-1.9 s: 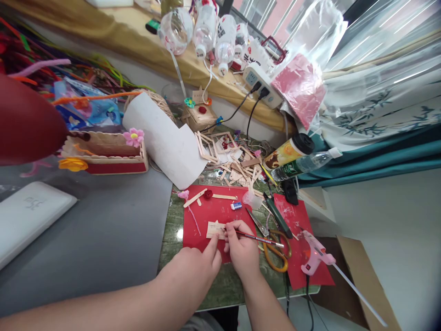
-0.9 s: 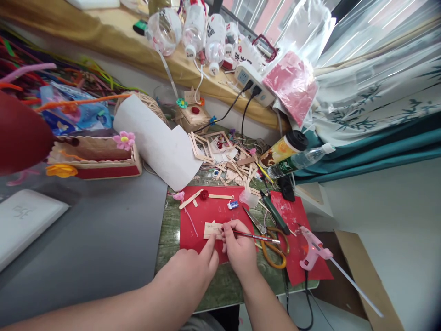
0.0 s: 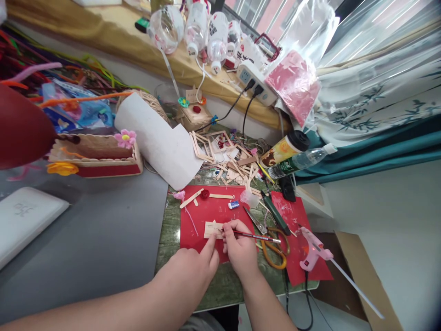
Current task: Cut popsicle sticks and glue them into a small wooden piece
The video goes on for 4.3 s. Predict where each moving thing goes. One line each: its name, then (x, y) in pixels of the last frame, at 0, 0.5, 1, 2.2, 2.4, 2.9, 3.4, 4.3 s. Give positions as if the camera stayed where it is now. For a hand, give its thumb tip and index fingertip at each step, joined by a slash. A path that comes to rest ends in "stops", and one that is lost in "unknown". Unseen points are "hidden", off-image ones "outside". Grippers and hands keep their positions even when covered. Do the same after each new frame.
red pencil: (252, 235) (252, 236) (252, 235) (252, 236) (253, 236) (268, 239) (284, 261) (236, 242)
left hand: (199, 283)/(216, 251) (196, 281)/(215, 251) (198, 278)/(216, 250) (197, 278)/(216, 250) (197, 278)/(215, 251) (196, 276)/(214, 251) (208, 280)/(214, 268) (205, 272)/(211, 254)
right hand: (226, 224)/(224, 233) (226, 224)/(225, 233) (226, 223)/(224, 232) (227, 224)/(225, 234) (227, 225)/(225, 234) (246, 222)/(240, 228) (275, 232)/(262, 231) (226, 221)/(230, 221)

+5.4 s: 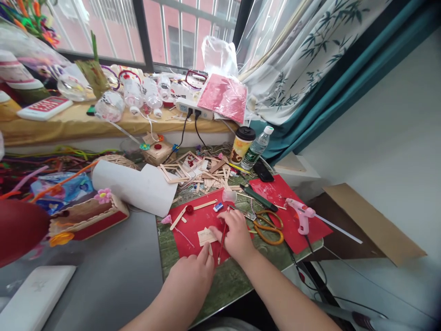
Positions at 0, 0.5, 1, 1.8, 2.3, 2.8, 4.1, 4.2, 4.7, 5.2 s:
red pencil: (221, 243) (220, 242) (219, 240) (255, 228) (244, 262) (244, 266) (239, 228) stops
left hand: (209, 269)/(211, 254) (209, 268)/(212, 255) (210, 267)/(212, 254) (209, 266)/(213, 249) (209, 264)/(213, 246) (207, 262)/(212, 247) (209, 268)/(213, 250) (208, 270)/(213, 252) (209, 268)/(213, 247) (209, 268)/(213, 247)
right hand: (217, 222)/(219, 217) (211, 229)/(214, 224) (213, 226)/(216, 221) (232, 219)/(229, 222) (226, 241)/(218, 240) (229, 246)/(218, 240) (217, 227)/(217, 235) stops

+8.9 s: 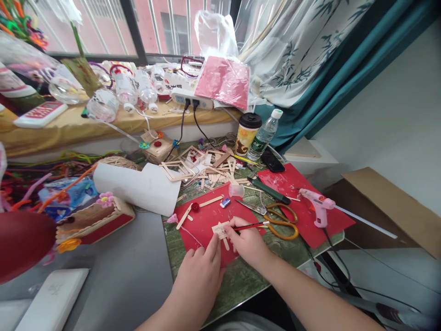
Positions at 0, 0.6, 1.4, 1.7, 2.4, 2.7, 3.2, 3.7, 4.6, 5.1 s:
red pencil: (247, 226) (247, 226) (247, 226) (250, 226) (261, 219) (266, 222) (252, 229) (254, 233) (261, 229) (259, 233)
left hand: (220, 266)/(221, 245) (220, 266)/(221, 244) (218, 265)/(221, 246) (218, 264)/(221, 244) (222, 262)/(224, 243) (226, 271)/(231, 249) (222, 271)/(228, 245) (221, 274)/(228, 246) (222, 276)/(226, 251) (223, 274)/(229, 248)
right hand: (226, 225)/(228, 234) (225, 226)/(228, 235) (227, 224)/(231, 235) (227, 224)/(230, 234) (243, 214)/(242, 221) (245, 218)/(244, 224) (231, 226)/(232, 234) (232, 226)/(233, 232) (241, 222)/(236, 225) (237, 225)/(235, 227)

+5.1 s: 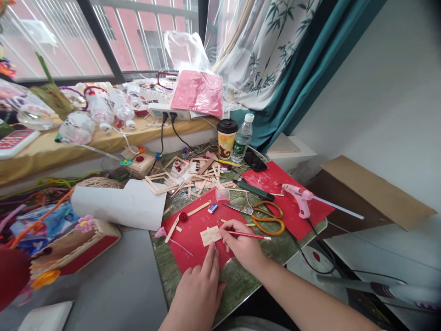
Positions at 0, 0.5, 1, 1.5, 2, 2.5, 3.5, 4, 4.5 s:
red pencil: (245, 234) (239, 234) (237, 235) (237, 235) (237, 233) (238, 233) (239, 232) (247, 224) (255, 236)
left hand: (215, 281)/(220, 254) (215, 283)/(218, 252) (213, 282)/(222, 255) (216, 284)/(221, 252) (215, 283)/(218, 253) (214, 284)/(218, 253) (215, 284)/(218, 252) (214, 283)/(218, 252) (207, 258)/(208, 239)
right hand: (222, 229)/(222, 232) (216, 232)/(220, 240) (216, 232)/(218, 240) (216, 232)/(218, 239) (216, 231)/(219, 239) (217, 231)/(219, 239) (217, 230)/(220, 238) (226, 221)/(226, 229) (242, 219)/(236, 215)

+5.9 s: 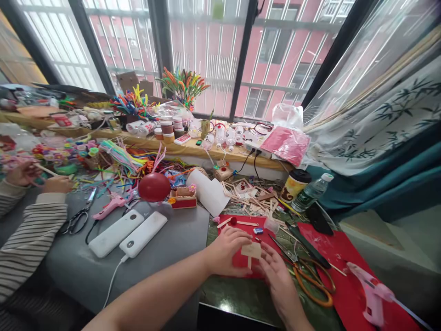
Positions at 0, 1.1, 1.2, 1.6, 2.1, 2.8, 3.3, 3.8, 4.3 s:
decorated wooden box with red balloon: (183, 198) (182, 196) (183, 196) (183, 196) (208, 223) (240, 235) (241, 234) (235, 232) (234, 232)
left hand: (252, 277)/(253, 245) (171, 188)/(169, 186) (175, 186)/(171, 183) (179, 187)/(175, 183) (203, 207)/(201, 202) (234, 223)/(232, 214) (227, 216)/(222, 203) stops
right hand: (263, 256)/(264, 244) (260, 259)/(264, 247) (261, 259)/(264, 249) (261, 258)/(262, 252) (265, 260)/(265, 254) (257, 261)/(263, 240) (265, 261)/(264, 244) (234, 222)/(232, 222) (235, 222)/(233, 222)

